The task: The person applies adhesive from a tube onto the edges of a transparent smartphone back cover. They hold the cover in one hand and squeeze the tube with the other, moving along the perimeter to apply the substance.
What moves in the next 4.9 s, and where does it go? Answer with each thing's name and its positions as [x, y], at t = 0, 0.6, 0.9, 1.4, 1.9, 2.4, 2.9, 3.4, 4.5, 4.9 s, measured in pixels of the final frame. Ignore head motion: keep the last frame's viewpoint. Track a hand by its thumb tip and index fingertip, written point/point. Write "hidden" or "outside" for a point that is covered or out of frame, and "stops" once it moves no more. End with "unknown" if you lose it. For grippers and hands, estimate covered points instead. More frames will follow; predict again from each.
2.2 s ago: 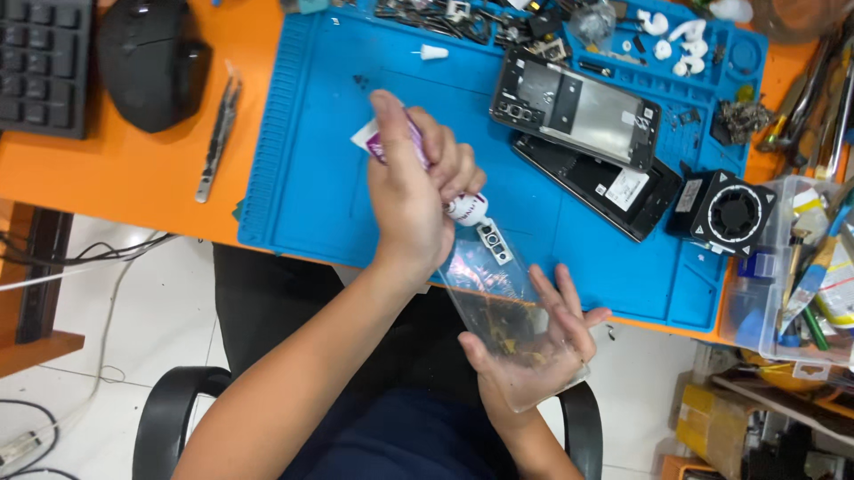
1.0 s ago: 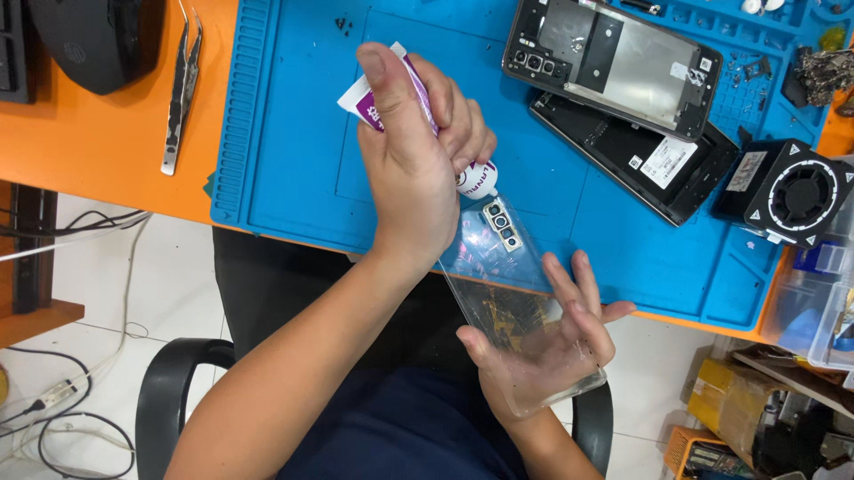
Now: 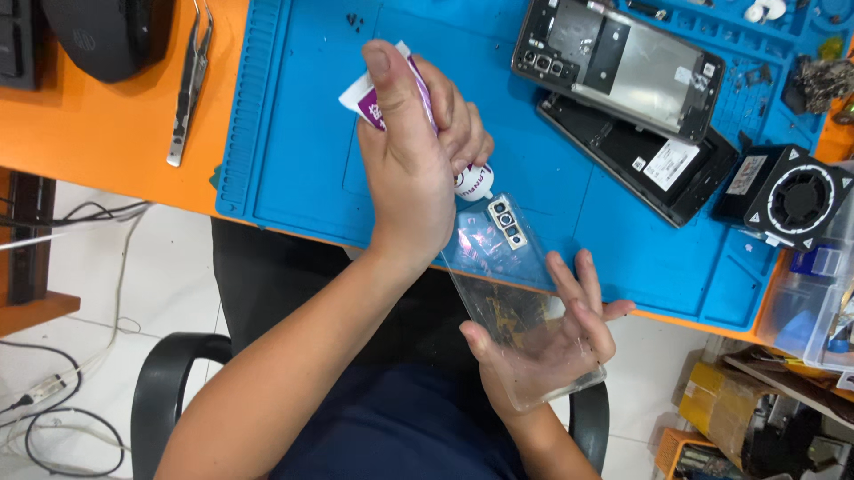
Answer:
white and purple adhesive tube: [423, 128] [412, 136] [408, 138] [397, 140] [416, 130] [409, 137] [401, 141] [394, 142] [373, 149] [366, 152]
left hand: [374, 63]/[438, 122] [369, 75]/[431, 129] [365, 83]/[431, 130] [353, 89]/[421, 134] [372, 73]/[435, 122] [365, 82]/[429, 129] [357, 84]/[421, 133] [345, 81]/[414, 133] [320, 89]/[396, 143] [316, 94]/[389, 143]

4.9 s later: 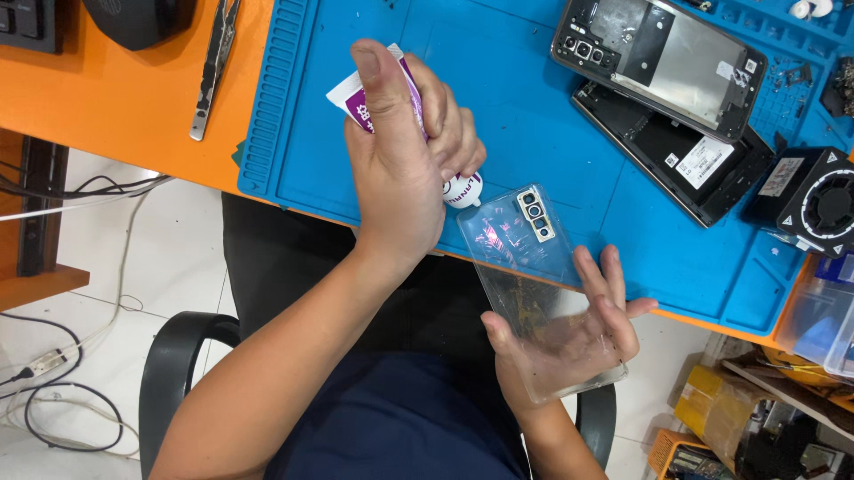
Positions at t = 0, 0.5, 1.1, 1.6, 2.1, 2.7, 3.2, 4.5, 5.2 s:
white and purple adhesive tube: [410, 133] [402, 137] [390, 141] [383, 144] [349, 228] [368, 241] [458, 268] [362, 103] [557, 172]
transparent phone back cover: [540, 293] [541, 294] [538, 293] [537, 293] [551, 324] [481, 324] [492, 354] [403, 417] [520, 351]
left hand: [368, 68]/[429, 125] [352, 69]/[420, 133] [340, 72]/[411, 138] [332, 76]/[402, 142] [309, 134]/[365, 227] [450, 260]/[403, 272] [514, 290]/[476, 285] [332, 35]/[375, 54] [525, 88]/[545, 174]
right hand: [487, 315]/[592, 308] [486, 316]/[593, 309] [486, 313]/[592, 309] [483, 313]/[595, 312] [488, 349]/[627, 352] [540, 324]/[533, 263] [542, 395]/[496, 275] [465, 379]/[389, 318] [591, 392]/[476, 270]

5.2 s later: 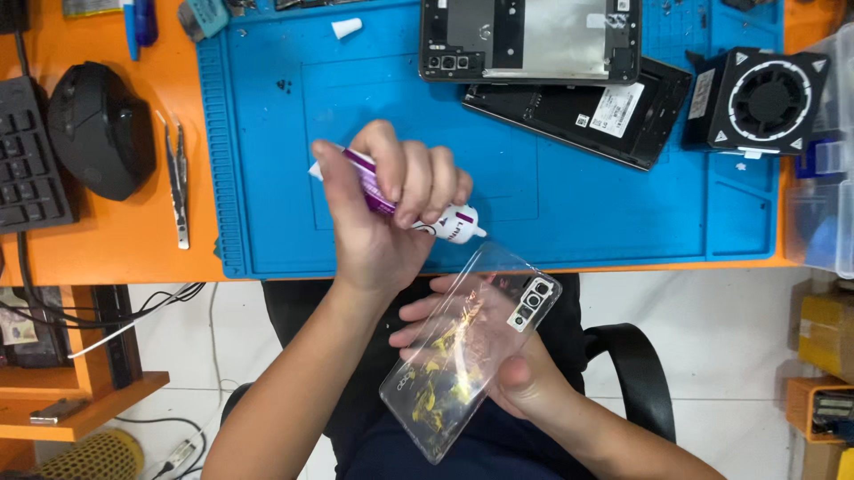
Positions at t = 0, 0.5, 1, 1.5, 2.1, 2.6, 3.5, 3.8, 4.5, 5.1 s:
white and purple adhesive tube: [395, 197] [415, 180] [412, 179] [409, 183] [405, 189] [398, 194] [387, 207] [383, 211] [375, 223] [371, 234]
transparent phone back cover: [470, 351] [476, 334] stops
left hand: [323, 149]/[393, 200] [345, 127]/[418, 188] [344, 130]/[416, 187] [342, 134]/[415, 191] [337, 141]/[411, 197] [329, 146]/[405, 204] [316, 161]/[392, 218] [313, 166]/[390, 222] [306, 181]/[383, 233] [303, 193]/[379, 244]

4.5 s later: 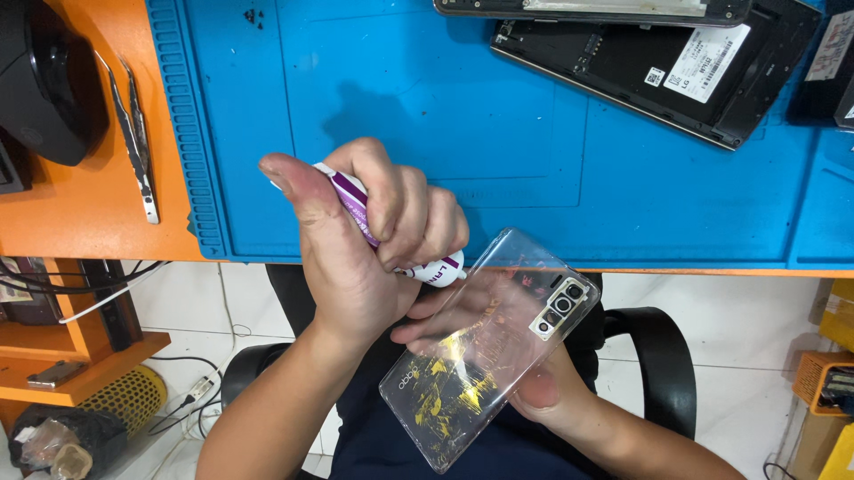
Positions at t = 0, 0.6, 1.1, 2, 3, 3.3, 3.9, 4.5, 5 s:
white and purple adhesive tube: [371, 223] [364, 239] [352, 248] [342, 262] [331, 276] [330, 278] [323, 286] [317, 295] [311, 302]
left hand: [271, 167]/[382, 232] [267, 185]/[377, 247] [251, 198]/[365, 255] [235, 214]/[353, 268] [221, 235]/[341, 282] [219, 241]/[340, 284] [209, 251]/[332, 293] [202, 264]/[324, 306] [197, 270]/[320, 312]
right hand: [546, 397]/[444, 292] [553, 394]/[450, 278] [550, 391]/[443, 269] stops

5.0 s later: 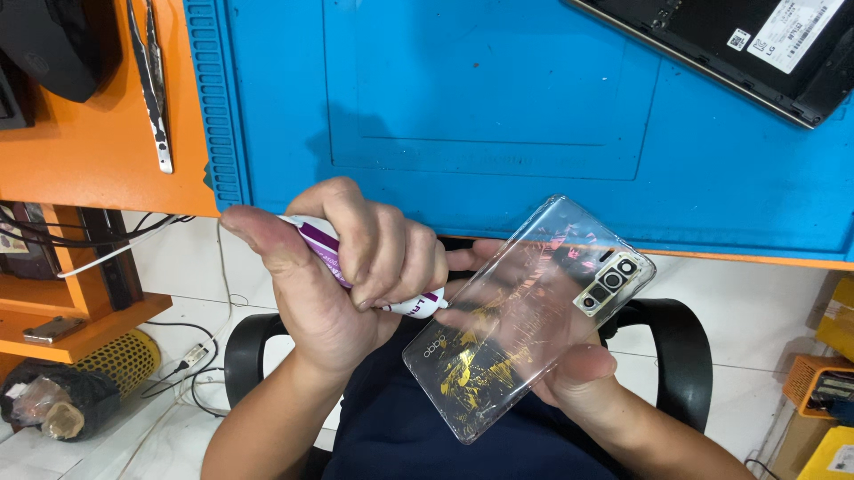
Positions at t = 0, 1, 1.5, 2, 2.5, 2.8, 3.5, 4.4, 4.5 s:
white and purple adhesive tube: [354, 261] [335, 275] [331, 280] [324, 286] [317, 292] [312, 297] [301, 310] [291, 319] [290, 320]
left hand: [234, 216]/[361, 273] [217, 236]/[343, 286] [214, 247]/[338, 292] [205, 252]/[333, 298] [198, 263]/[327, 303] [192, 271]/[320, 308] [177, 288]/[308, 319] [165, 301]/[295, 327] [167, 302]/[295, 328]

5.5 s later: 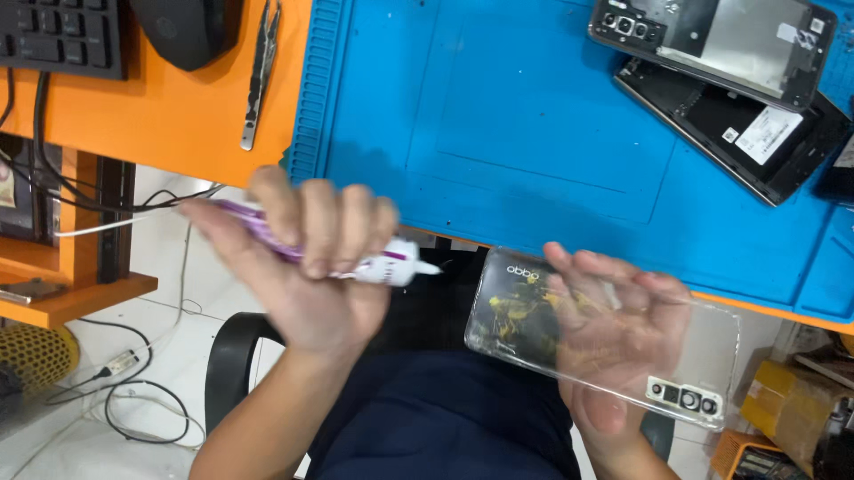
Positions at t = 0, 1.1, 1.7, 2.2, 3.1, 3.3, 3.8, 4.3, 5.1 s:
white and purple adhesive tube: [320, 243] [408, 190] [379, 208] [396, 206] [397, 203] [397, 200] [396, 209] [424, 225] [525, 267]
transparent phone back cover: [600, 336] [584, 318] [587, 305] [588, 304] [586, 302] [587, 303] [582, 300] [594, 319] [565, 420]
left hand: [195, 204]/[290, 255] [325, 155]/[411, 202] [292, 171]/[377, 217] [319, 174]/[397, 217] [320, 171]/[400, 214] [323, 167]/[400, 211] [309, 164]/[389, 215] [318, 167]/[399, 215] [394, 214]/[509, 274]
right hand: [617, 435]/[642, 285] [587, 395]/[619, 271] [519, 368]/[642, 290] [514, 378]/[640, 291] [513, 372]/[637, 287] [511, 373]/[641, 287] [502, 377]/[638, 286] [507, 412]/[656, 281] [643, 368]/[468, 307]

